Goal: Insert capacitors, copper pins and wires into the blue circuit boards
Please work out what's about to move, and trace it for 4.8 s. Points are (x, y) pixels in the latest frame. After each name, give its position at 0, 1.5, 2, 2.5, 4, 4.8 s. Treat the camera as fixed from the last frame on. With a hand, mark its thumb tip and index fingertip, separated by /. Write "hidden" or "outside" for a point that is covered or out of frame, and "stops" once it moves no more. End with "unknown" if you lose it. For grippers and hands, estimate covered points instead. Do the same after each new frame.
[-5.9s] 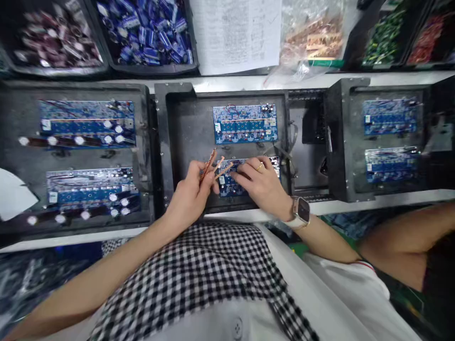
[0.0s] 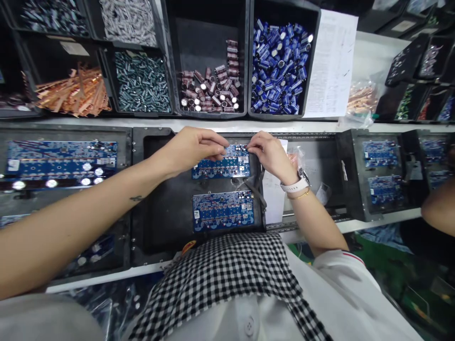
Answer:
right hand: (252, 148)/(247, 152) (258, 199)/(249, 197) (258, 200)/(250, 200) (249, 166)/(244, 163) (272, 210)/(267, 204) (257, 202)/(254, 200)

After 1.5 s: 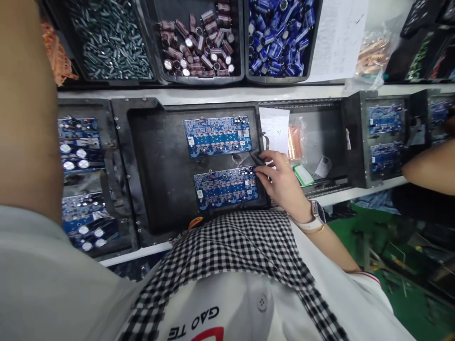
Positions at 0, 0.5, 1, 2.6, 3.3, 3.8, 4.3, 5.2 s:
handful of blue capacitors: hidden hidden hidden hidden hidden hidden (279, 37) (242, 213)
right hand: (261, 174)/(251, 172) (260, 175)/(252, 176) (251, 135)/(246, 133) (277, 182)/(271, 175) (259, 176)/(257, 175) (259, 175)/(257, 176) (258, 176)/(253, 174) (247, 136)/(238, 136)

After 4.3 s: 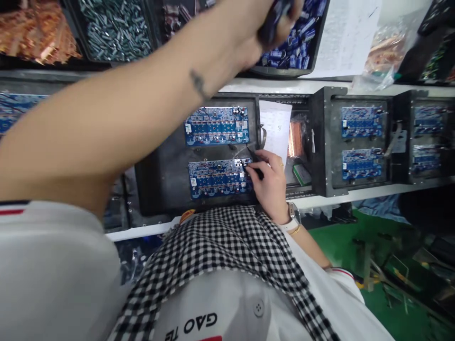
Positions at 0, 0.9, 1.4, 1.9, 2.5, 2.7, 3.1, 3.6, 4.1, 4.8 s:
handful of blue capacitors: (277, 19) (230, 201) (224, 178) (226, 185) (221, 180) (221, 181) (219, 183) (219, 177) (221, 183) (203, 215)
left hand: outside/(296, 32) (241, 182)/(248, 187) (227, 151)/(238, 163) (236, 164)/(242, 164) (230, 158)/(231, 159) (231, 157)/(231, 156) (232, 167)/(231, 164) (231, 157)/(236, 154) (232, 158)/(235, 168) (216, 190)/(225, 189)
right hand: (252, 168)/(247, 166) (244, 127)/(235, 127) (238, 130)/(231, 125) (242, 135)/(241, 133) (233, 138)/(238, 139) (233, 153)/(233, 143) (250, 128)/(243, 128) (246, 127)/(243, 132) (239, 158)/(235, 155) (249, 139)/(250, 135)

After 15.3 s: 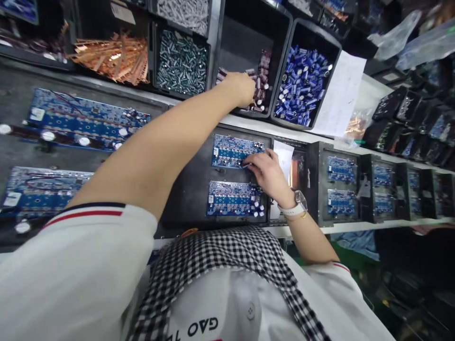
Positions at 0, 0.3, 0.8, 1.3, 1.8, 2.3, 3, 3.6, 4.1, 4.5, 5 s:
handful of brown capacitors: hidden (231, 100) (214, 197) (207, 196) (204, 199) (202, 201) (198, 203) (216, 259) (213, 255) (210, 260) (206, 247)
left hand: (252, 104)/(255, 97) (240, 89)/(240, 92) (221, 183)/(223, 183) (213, 179)/(219, 180) (211, 182)/(218, 189) (208, 187)/(215, 183) (204, 178)/(202, 201) (231, 243)/(238, 250) (224, 231)/(220, 252) (219, 242)/(228, 242) (210, 233)/(212, 249)
right hand: (251, 167)/(243, 166) (252, 166)/(242, 166) (241, 180)/(230, 169) (234, 164)/(231, 161) (226, 175)/(220, 164) (221, 162)/(218, 161) (212, 188)/(202, 178) (245, 218)/(239, 213) (233, 239)/(221, 231) (230, 218)/(226, 213) (224, 230)/(217, 220)

